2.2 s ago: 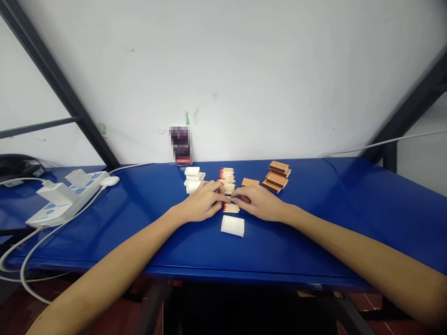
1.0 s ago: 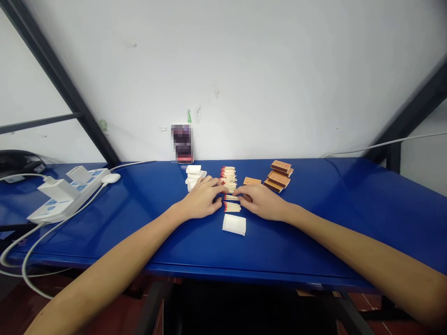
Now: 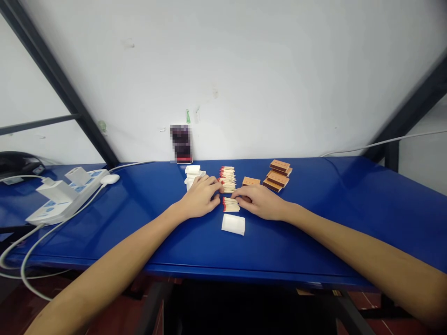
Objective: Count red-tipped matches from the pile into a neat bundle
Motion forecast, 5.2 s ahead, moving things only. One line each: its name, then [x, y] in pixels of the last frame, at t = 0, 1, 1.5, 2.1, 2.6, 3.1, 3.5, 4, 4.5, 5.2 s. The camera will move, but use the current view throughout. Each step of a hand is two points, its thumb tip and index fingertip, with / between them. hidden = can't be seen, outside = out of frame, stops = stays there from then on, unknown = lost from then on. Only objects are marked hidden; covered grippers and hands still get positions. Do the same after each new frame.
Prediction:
right hand: [238, 199]/[233, 204] [238, 198]/[229, 195] stops

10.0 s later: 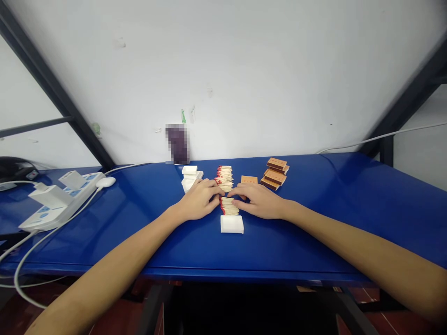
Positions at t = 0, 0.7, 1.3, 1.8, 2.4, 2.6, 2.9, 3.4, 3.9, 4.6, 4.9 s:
right hand: [233, 201]/[228, 200] [233, 219]/[224, 194] [231, 205]/[231, 202] [231, 206]/[230, 200] [233, 198]/[225, 193] stops

